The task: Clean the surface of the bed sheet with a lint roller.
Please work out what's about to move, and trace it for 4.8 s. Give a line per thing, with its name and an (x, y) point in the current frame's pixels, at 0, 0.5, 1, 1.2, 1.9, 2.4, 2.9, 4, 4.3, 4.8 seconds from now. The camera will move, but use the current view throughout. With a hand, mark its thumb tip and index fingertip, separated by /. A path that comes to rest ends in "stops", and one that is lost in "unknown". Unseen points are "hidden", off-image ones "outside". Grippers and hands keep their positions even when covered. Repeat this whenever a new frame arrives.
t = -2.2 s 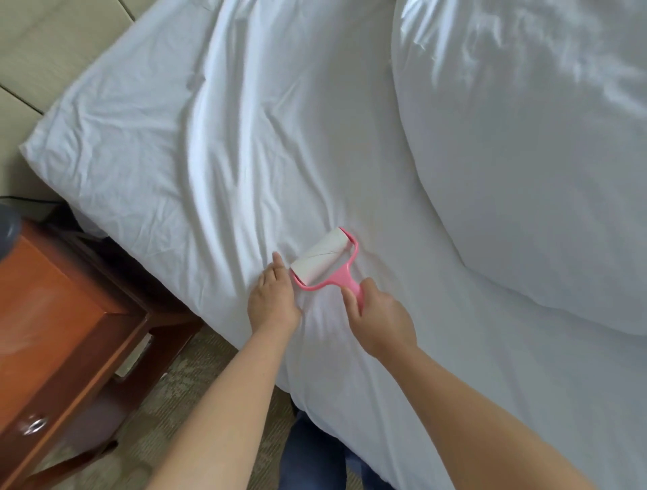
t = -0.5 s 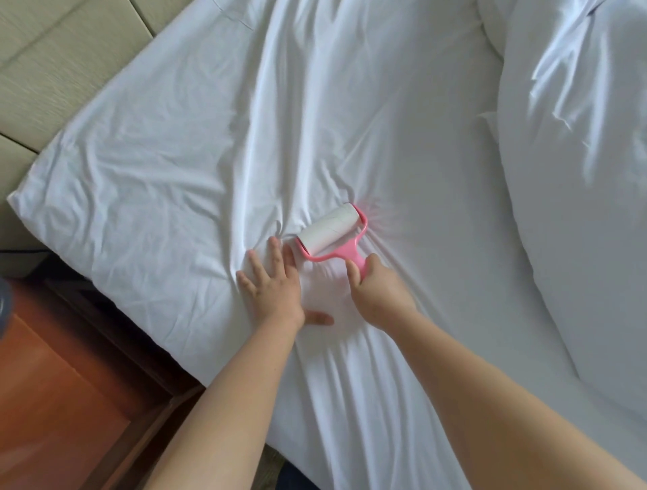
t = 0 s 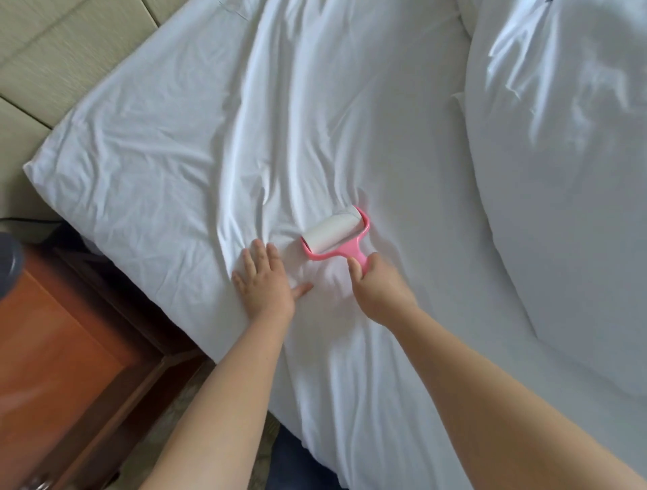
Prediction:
pink lint roller: (339, 239) (401, 318) (403, 295) (390, 277) (333, 187) (304, 142) (336, 192) (283, 210) (254, 182) (213, 144)
left hand: (310, 280)/(264, 238) (356, 361)/(312, 304) (358, 356)/(317, 289) (347, 334)/(308, 266) (298, 236)/(261, 171) (293, 229)/(262, 162) (291, 222)/(261, 191) (229, 214)/(223, 188) (210, 194)/(206, 168) (177, 175)/(173, 151)
right hand: (352, 256)/(365, 275) (424, 343)/(442, 362) (418, 313)/(428, 330) (406, 295)/(417, 312) (345, 205)/(358, 224) (316, 157)/(327, 175) (348, 213)/(360, 231) (304, 229)/(321, 241) (272, 195)/(288, 210) (226, 154)/(247, 170)

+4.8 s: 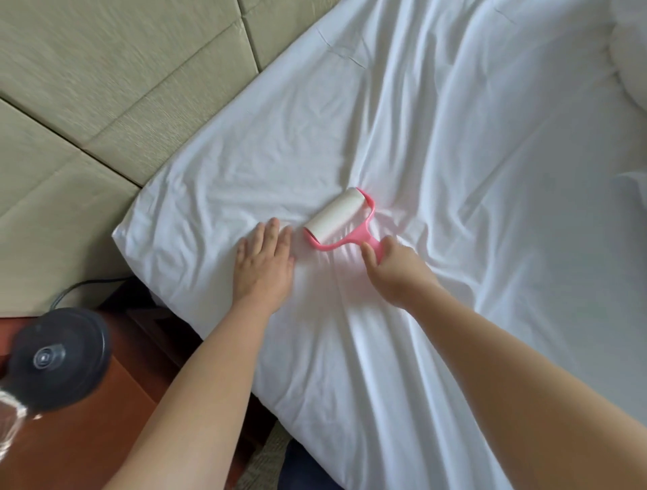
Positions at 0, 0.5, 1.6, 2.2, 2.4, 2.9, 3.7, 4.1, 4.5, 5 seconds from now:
pink lint roller: (344, 224) (312, 193) (330, 275) (243, 203) (220, 184) (225, 191) (287, 260) (247, 263) (196, 224) (169, 200)
left hand: (291, 252)/(284, 222) (278, 251)/(269, 233) (267, 312)/(238, 273) (255, 279)/(191, 231) (250, 275)/(187, 219) (249, 274)/(187, 217) (247, 317)/(187, 267) (243, 318)/(184, 261) (213, 274)/(152, 219) (198, 257)/(132, 208)
right hand: (364, 240)/(378, 254) (329, 210)/(345, 227) (350, 286)/(369, 299) (257, 213)/(282, 220) (234, 193)/(259, 203) (238, 201)/(265, 212) (308, 276)/(333, 291) (267, 276)/(292, 287) (212, 235)/(239, 247) (182, 211)/(213, 223)

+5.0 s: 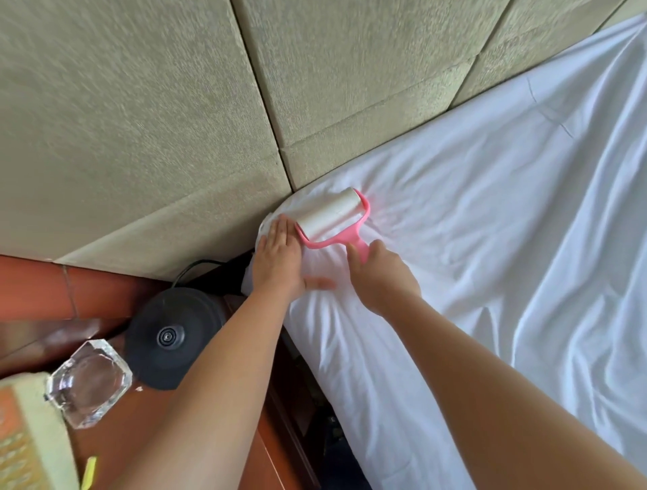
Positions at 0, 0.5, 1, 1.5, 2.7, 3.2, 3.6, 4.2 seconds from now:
pink lint roller: (337, 223) (371, 271) (451, 390) outside (430, 343) (393, 281) (373, 250) (398, 309)
left hand: (338, 286)/(285, 212) (360, 310)/(313, 248) (426, 431)/(379, 350) outside/(428, 428) (392, 348)/(375, 301) (358, 290)/(346, 246) (343, 265)/(331, 219) (361, 313)/(346, 272)
right hand: (351, 242)/(368, 258) (385, 290)/(399, 308) (474, 419)/(482, 432) outside (448, 370)/(454, 374) (407, 304)/(418, 316) (387, 272)/(398, 288) (402, 343)/(418, 363)

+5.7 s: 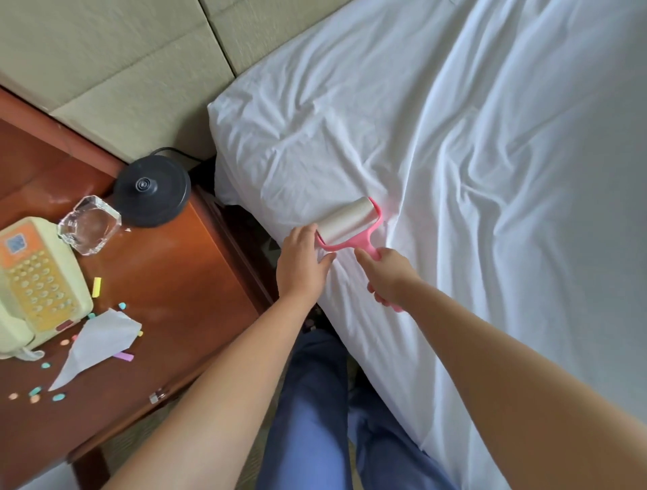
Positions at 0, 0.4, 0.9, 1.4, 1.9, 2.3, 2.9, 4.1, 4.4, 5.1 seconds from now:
pink lint roller: (352, 229) (318, 181) (279, 127) (256, 90) (262, 98) (298, 151) (350, 235) (322, 197) (292, 158) (246, 98)
left hand: (333, 247)/(315, 223) (299, 207)/(304, 209) (272, 146)/(273, 149) (246, 109)/(255, 116) (255, 119)/(256, 124) (290, 173)/(290, 179) (337, 256)/(343, 258) (311, 213)/(323, 224) (282, 173)/(292, 181) (235, 111)/(251, 124)
right hand: (359, 249)/(364, 267) (323, 200)/(334, 221) (285, 148)/(294, 165) (261, 105)/(272, 127) (266, 113)/(276, 137) (301, 170)/(313, 191) (356, 257)/(366, 280) (330, 215)/(341, 241) (298, 174)/(310, 198) (251, 111)/(264, 136)

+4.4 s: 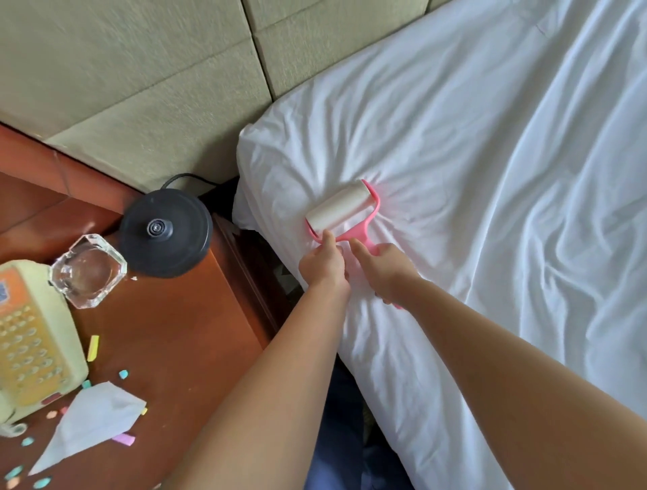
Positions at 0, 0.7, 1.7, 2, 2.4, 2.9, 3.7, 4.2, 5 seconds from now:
pink lint roller: (345, 216) (289, 130) (375, 262) (427, 378) (446, 427) (387, 336) (300, 193) (276, 150) (502, 305)
left hand: (330, 230)/(343, 245) (274, 145)/(292, 162) (358, 279)/(371, 297) (407, 391)/(420, 404) (422, 439)/(440, 460) (367, 346)/(375, 364) (284, 207)/(290, 226) (261, 165)/(269, 188) (486, 326)/(473, 345)
right hand: (352, 238)/(364, 269) (295, 149)/(307, 179) (386, 288)/(413, 325) (441, 416)/(467, 460) (460, 463)/outside (397, 364)/(410, 401) (304, 217)/(315, 243) (280, 169)/(298, 201) (525, 320)/(531, 365)

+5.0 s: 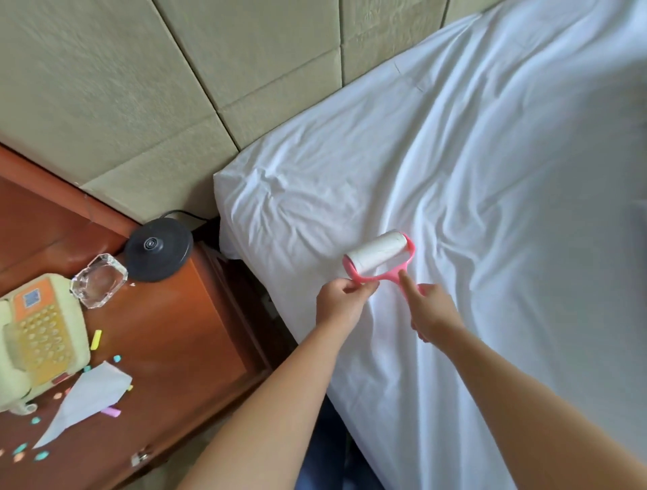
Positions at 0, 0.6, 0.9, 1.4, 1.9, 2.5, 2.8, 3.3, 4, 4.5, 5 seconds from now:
pink lint roller: (383, 261) (353, 226) (333, 198) (303, 156) (284, 126) (331, 146) (324, 135) (315, 120) (333, 148) (374, 158) (365, 120)
left hand: (377, 279)/(369, 295) (334, 261)/(303, 242) (316, 218)/(284, 192) (303, 187)/(260, 157) (304, 188)/(259, 154) (318, 190)/(283, 150) (321, 185)/(282, 146) (322, 184)/(281, 144) (321, 183)/(285, 143) (340, 196)/(318, 152) (349, 166)/(327, 121)
right hand: (397, 268)/(413, 305) (364, 234)/(372, 260) (343, 204)/(354, 232) (312, 159)/(322, 184) (290, 130)/(297, 156) (336, 156)/(345, 175) (329, 145)/(339, 162) (318, 128)/(331, 147) (338, 158)/(349, 177) (379, 170)/(386, 190) (367, 128)/(373, 148)

